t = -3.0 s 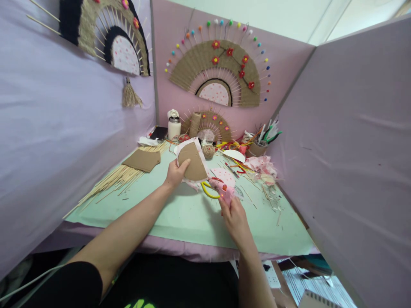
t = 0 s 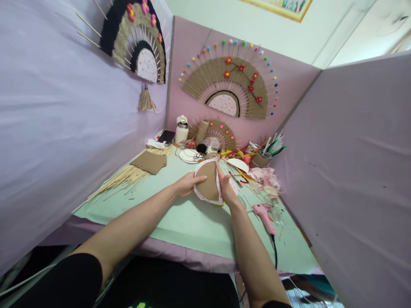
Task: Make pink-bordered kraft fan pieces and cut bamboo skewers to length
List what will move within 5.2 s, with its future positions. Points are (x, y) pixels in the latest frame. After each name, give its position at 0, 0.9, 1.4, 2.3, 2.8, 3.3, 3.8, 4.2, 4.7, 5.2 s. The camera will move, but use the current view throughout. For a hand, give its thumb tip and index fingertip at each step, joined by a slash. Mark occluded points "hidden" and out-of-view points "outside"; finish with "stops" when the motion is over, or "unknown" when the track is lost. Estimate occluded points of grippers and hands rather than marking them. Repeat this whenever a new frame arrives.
pink-bordered kraft semicircle: (208, 181) (208, 182) (209, 186) (207, 178) (208, 182) (210, 187) (206, 179) (204, 175) (201, 170) (199, 166)
left hand: (208, 177)/(211, 176) (209, 178)/(211, 177) (212, 182)/(213, 183) (208, 176)/(209, 174) (209, 179)/(211, 178) (212, 183)/(213, 183) (209, 175)/(210, 174) (206, 172)/(207, 171) (201, 167)/(201, 165) (199, 165)/(200, 162)
right hand: (228, 174)/(214, 161) (237, 169)/(226, 165) (218, 173)/(218, 183) (216, 176)/(216, 185) (217, 175)/(217, 184) (217, 174)/(221, 186) (216, 175)/(219, 187) (217, 175)/(221, 188) (219, 175)/(214, 188) (214, 178)/(212, 185)

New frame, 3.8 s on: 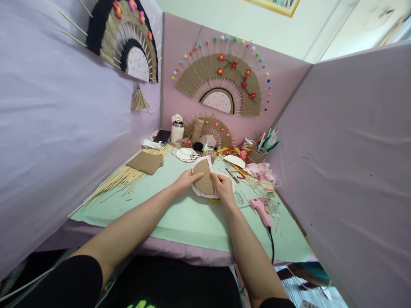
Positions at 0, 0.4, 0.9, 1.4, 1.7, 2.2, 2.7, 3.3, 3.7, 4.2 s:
pink-bordered kraft semicircle: (203, 177) (201, 173) (198, 168) (196, 165) (196, 165) (201, 176) (202, 180) (204, 191) (204, 192) (207, 177)
left hand: (205, 173)/(207, 172) (203, 170)/(203, 169) (198, 165)/(198, 163) (195, 163)/(196, 160) (195, 163)/(196, 160) (203, 173)/(204, 171) (204, 175)/(205, 175) (207, 185)/(209, 185) (207, 186)/(209, 186) (205, 178)/(206, 177)
right hand: (213, 173)/(217, 184) (214, 173)/(218, 185) (216, 172)/(211, 185) (211, 176)/(209, 182) (208, 181)/(207, 180) (213, 176)/(212, 179) (210, 179)/(212, 184) (216, 174)/(217, 182) (218, 172)/(218, 182) (214, 174)/(215, 181)

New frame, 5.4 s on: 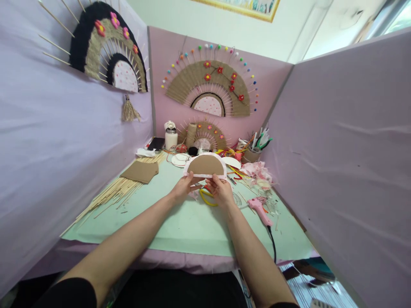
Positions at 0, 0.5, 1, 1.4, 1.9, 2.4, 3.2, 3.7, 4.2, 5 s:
pink-bordered kraft semicircle: (206, 166) (197, 168) (192, 167) (188, 165) (182, 163) (184, 162) (187, 186) (181, 176) (178, 178) (168, 182)
red and yellow handled scissors: (206, 193) (206, 193) (206, 193) (206, 193) (206, 193) (206, 193) (206, 193) (205, 191) (218, 175) (203, 183)
left hand: (194, 172)/(204, 172) (200, 176)/(205, 175) (199, 175)/(203, 175) (195, 173)/(198, 173) (189, 168)/(191, 169) (191, 166)/(194, 166) (190, 176)/(193, 177) (180, 167)/(185, 166) (179, 168)/(181, 168) (175, 169)/(175, 171)
right hand: (212, 174)/(211, 176) (209, 175)/(206, 178) (208, 175)/(204, 179) (215, 173)/(212, 177) (259, 199)/(258, 197) (202, 174)/(202, 177) (211, 177)/(209, 178) (208, 193)/(210, 195) (213, 176)/(218, 173) (206, 186)/(209, 179)

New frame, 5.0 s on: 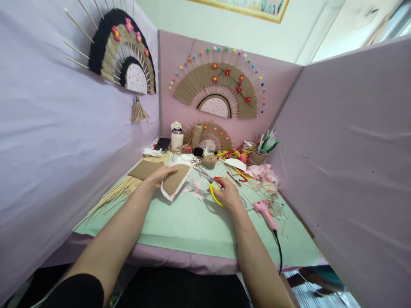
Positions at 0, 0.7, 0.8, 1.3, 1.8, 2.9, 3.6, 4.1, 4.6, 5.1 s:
pink-bordered kraft semicircle: (175, 181) (174, 182) (174, 182) (172, 183) (171, 183) (173, 183) (172, 171) (171, 171) (172, 172) (174, 173)
red and yellow handled scissors: (213, 182) (210, 184) (209, 184) (209, 185) (209, 186) (215, 181) (203, 186) (201, 187) stops
left hand: (181, 168)/(181, 170) (180, 171)/(181, 173) (180, 172)/(181, 173) (179, 173)/(181, 175) (179, 174)/(180, 175) (178, 173)/(179, 173) (169, 168)/(174, 163) (167, 168)/(173, 164) (169, 169)/(175, 164) (171, 171)/(177, 165)
right hand: (212, 186)/(215, 179) (210, 189)/(212, 181) (209, 190)/(211, 181) (209, 190)/(211, 183) (209, 192)/(210, 186) (212, 184)/(218, 186) (205, 192)/(206, 183) stops

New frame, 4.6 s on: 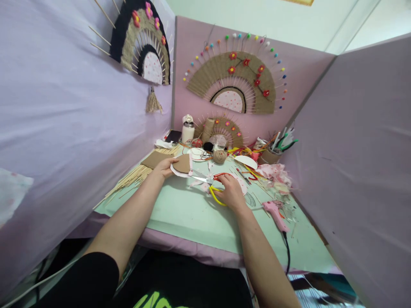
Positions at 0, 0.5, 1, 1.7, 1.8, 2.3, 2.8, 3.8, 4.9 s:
pink-bordered kraft semicircle: (182, 165) (183, 166) (183, 167) (184, 166) (183, 163) (184, 156) (199, 176) (208, 182) (206, 199)
red and yellow handled scissors: (211, 182) (210, 182) (210, 183) (214, 181) (221, 176) (216, 184) (225, 195) stops
left hand: (179, 161)/(184, 157) (181, 164)/(187, 158) (180, 164)/(187, 159) (180, 163)/(187, 157) (180, 161)/(185, 155) (180, 156)/(187, 148) (196, 171)/(202, 166) (195, 159)/(203, 176) (208, 185)/(213, 175)
right hand: (212, 187)/(214, 180) (212, 187)/(214, 180) (211, 188)/(213, 182) (214, 185)/(216, 182) (219, 181)/(223, 179) (220, 186)/(222, 187) (213, 182)/(211, 179) (219, 180)/(219, 183) (218, 180)/(215, 175)

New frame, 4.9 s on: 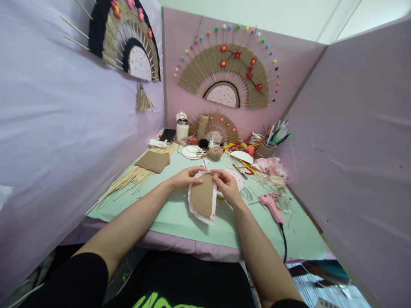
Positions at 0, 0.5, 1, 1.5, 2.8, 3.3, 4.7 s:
pink-bordered kraft semicircle: (202, 197) (201, 198) (203, 196) (201, 200) (203, 176) (201, 182) (203, 172)
left hand: (203, 182)/(208, 172) (204, 182)/(207, 176) (206, 181)/(207, 178) (207, 185)/(209, 180) (191, 159)/(210, 170) (200, 179)/(208, 173) (192, 163)/(203, 166)
right hand: (213, 177)/(210, 172) (214, 177)/(212, 177) (226, 167)/(215, 173) (211, 178)/(213, 184) (217, 172)/(219, 172) (213, 176)/(212, 170) (217, 174)/(218, 174)

